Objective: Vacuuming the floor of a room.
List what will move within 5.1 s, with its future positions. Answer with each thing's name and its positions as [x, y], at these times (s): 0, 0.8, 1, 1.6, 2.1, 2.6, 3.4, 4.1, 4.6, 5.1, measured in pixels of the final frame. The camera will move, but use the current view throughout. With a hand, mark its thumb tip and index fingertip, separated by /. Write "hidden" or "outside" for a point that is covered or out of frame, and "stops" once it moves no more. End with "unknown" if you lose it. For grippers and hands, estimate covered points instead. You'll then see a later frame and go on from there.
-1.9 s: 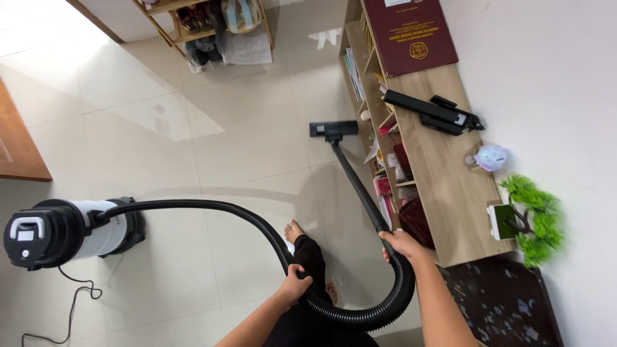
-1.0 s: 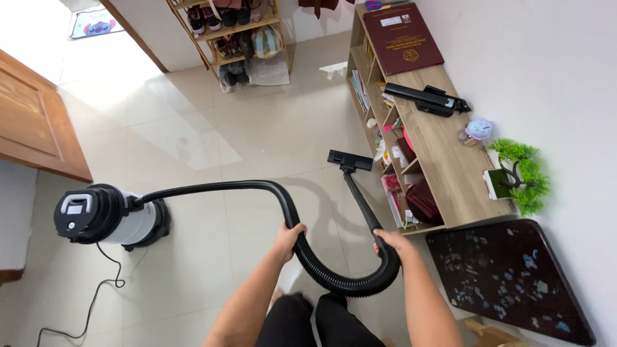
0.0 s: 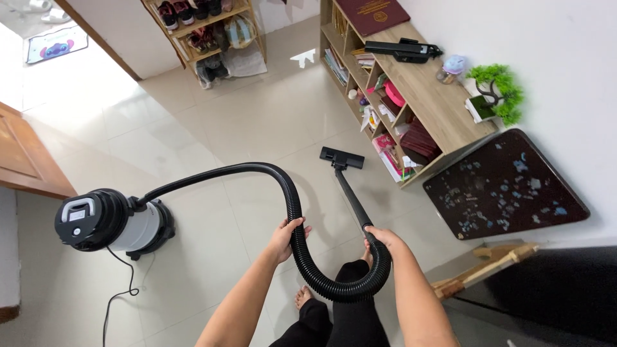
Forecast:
black vacuum cleaner wand and hose: [364, 221] [380, 273] [383, 272] [392, 267] [382, 201] [383, 161] [375, 129] [336, 84] [326, 82] [345, 113]
left hand: [300, 218]/[301, 217] [306, 293]/[307, 292] [309, 297]/[308, 296] [325, 277]/[325, 277] [326, 234]/[326, 235] [336, 192]/[335, 193] [335, 157]/[335, 158] [304, 123]/[303, 123] [294, 123]/[290, 126] [309, 143]/[306, 145]
right hand: [365, 227]/[365, 236] [377, 276]/[381, 288] [381, 276]/[385, 287] [394, 277]/[399, 287] [383, 212]/[389, 220] [384, 172]/[390, 180] [377, 135]/[383, 142] [337, 90]/[342, 97] [328, 90]/[332, 97] [347, 121]/[353, 128]

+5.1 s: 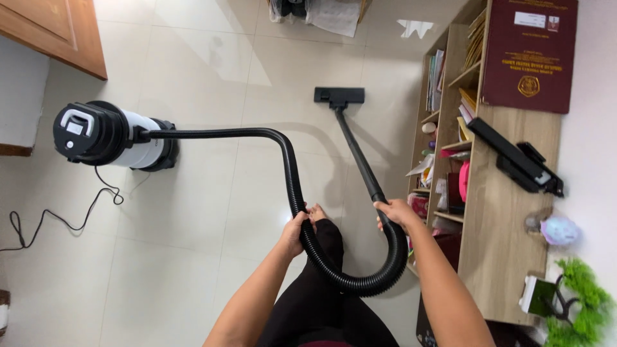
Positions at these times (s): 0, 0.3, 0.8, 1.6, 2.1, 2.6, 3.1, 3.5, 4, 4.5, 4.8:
black vacuum cleaner wand and hose: [377, 196] [371, 264] [349, 307] [346, 202] [326, 113] [310, 69] [323, 117] [331, 202] [344, 283] [348, 293] [348, 288]
left hand: [307, 215]/[307, 206] [310, 264]/[309, 260] [285, 297]/[285, 290] [281, 216]/[281, 207] [256, 156]/[253, 150] [243, 140]/[241, 133] [251, 181]/[245, 171] [257, 252]/[248, 237] [280, 326]/[272, 310] [242, 310]/[265, 309] [248, 289]/[264, 284]
right hand: [374, 203]/[377, 213] [371, 271]/[373, 275] [349, 314]/[351, 321] [348, 210]/[350, 218] [330, 123]/[332, 132] [316, 78]/[318, 89] [328, 126]/[332, 136] [338, 207]/[341, 213] [351, 288]/[358, 288] [358, 294]/[364, 295] [356, 292]/[363, 294]

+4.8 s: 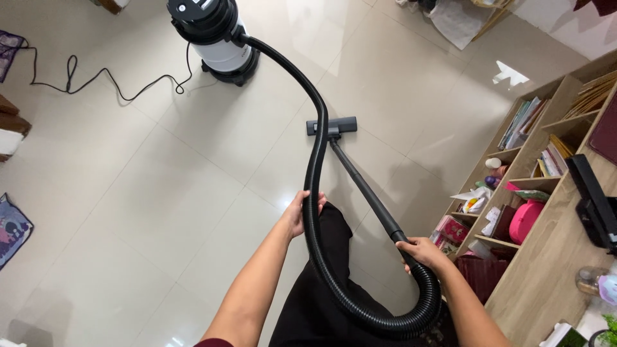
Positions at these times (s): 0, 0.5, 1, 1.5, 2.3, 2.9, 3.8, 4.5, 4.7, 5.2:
black vacuum cleaner wand and hose: [396, 234] [381, 180] [370, 168] [358, 153] [347, 56] outside outside [334, 94] [314, 121] [257, 191]
left hand: [304, 189]/[320, 193] [249, 190]/[246, 185] [252, 171]/[255, 170] [256, 142]/[260, 141] [276, 39]/[284, 45] [300, 14]/[310, 23] [298, 33]/[305, 40] [239, 83]/[247, 88] [225, 96]/[229, 102] [191, 133]/[198, 136]
right hand: [398, 243]/[400, 251] [383, 189]/[384, 197] [370, 179]/[372, 189] [358, 163]/[358, 170] [346, 72]/[345, 81] [377, 7]/[374, 19] [388, 2]/[386, 14] [333, 104]/[328, 113] [311, 129]/[306, 138] [255, 197]/[248, 206]

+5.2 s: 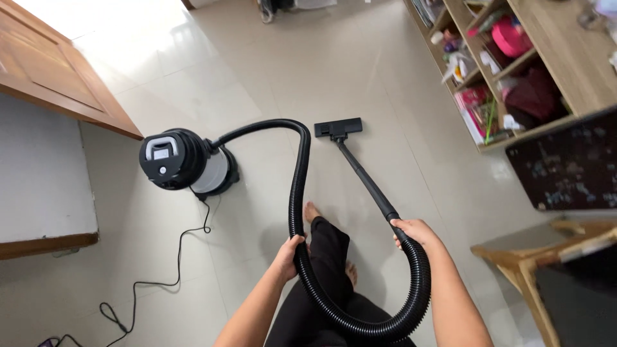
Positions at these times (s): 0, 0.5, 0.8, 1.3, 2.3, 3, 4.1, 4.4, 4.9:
black vacuum cleaner wand and hose: [390, 214] [405, 306] [391, 326] [377, 291] [315, 266] [387, 227] [468, 198] [453, 206] [357, 246]
left hand: [303, 238]/[306, 235] [309, 278]/[309, 276] [299, 280]/[299, 278] [281, 247]/[281, 246] [280, 202]/[287, 200] [323, 169]/[327, 169] [350, 155]/[351, 153] [336, 165]/[337, 163] [273, 198]/[278, 195]
right hand: [391, 221]/[394, 232] [404, 310]/[401, 321] [387, 330]/[380, 340] [370, 297]/[360, 301] [311, 269]/[300, 273] [385, 229]/[373, 234] [463, 201]/[451, 207] [450, 205]/[438, 212] [351, 247]/[340, 256]

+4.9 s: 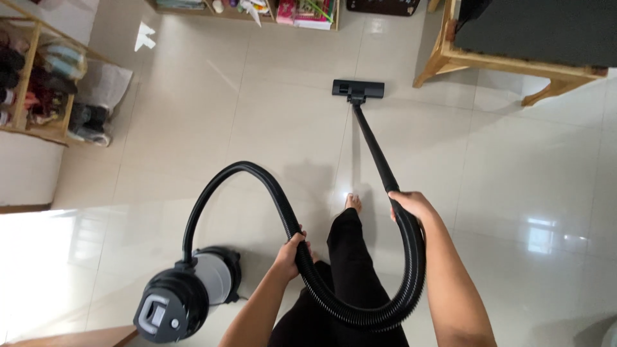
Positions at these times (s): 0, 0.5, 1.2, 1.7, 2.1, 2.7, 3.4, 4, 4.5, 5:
black vacuum cleaner wand and hose: [390, 186] [400, 278] [421, 301] [421, 234] [396, 172] [421, 202] [521, 287] outside outside [512, 346]
left hand: [304, 236]/[303, 229] [315, 297]/[315, 292] [335, 313]/[332, 305] [339, 281]/[338, 277] [328, 250]/[323, 241] [349, 283]/[343, 274] [427, 323]/[418, 317] outside outside outside/[447, 341]
right hand: [389, 193]/[391, 207] [401, 287]/[402, 298] [425, 315]/[425, 321] [422, 245]/[426, 252] [397, 180]/[402, 189] [424, 213]/[430, 221] [526, 293]/[534, 303] outside outside [505, 341]/outside

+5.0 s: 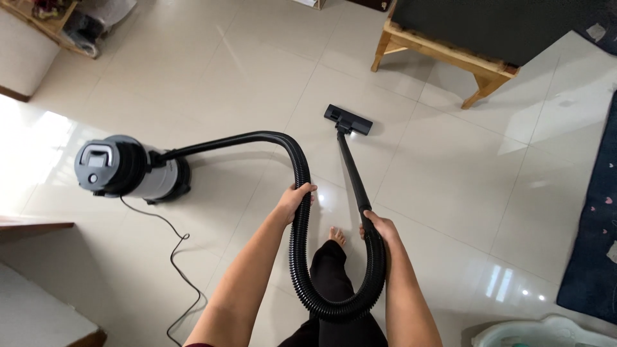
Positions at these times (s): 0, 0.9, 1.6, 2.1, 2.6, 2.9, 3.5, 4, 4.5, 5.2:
black vacuum cleaner wand and hose: [364, 205] [385, 127] [348, 196] [378, 173] [412, 117] [429, 77] [434, 58] [435, 111] [429, 169] [408, 283]
left hand: [314, 187]/[312, 188] [337, 137]/[335, 141] [305, 181]/[305, 183] [327, 162]/[326, 164] [357, 124]/[352, 130] [369, 97]/[363, 102] [368, 94]/[363, 99] [369, 126]/[366, 131] [368, 171]/[366, 175] [341, 266]/[338, 262]
right hand: [365, 210]/[362, 221] [385, 134]/[383, 148] [346, 203]/[342, 211] [376, 180]/[371, 192] [410, 126]/[408, 135] [427, 87]/[425, 98] [431, 63]/[428, 72] [432, 118]/[430, 128] [428, 176]/[424, 186] [408, 289]/[401, 296]

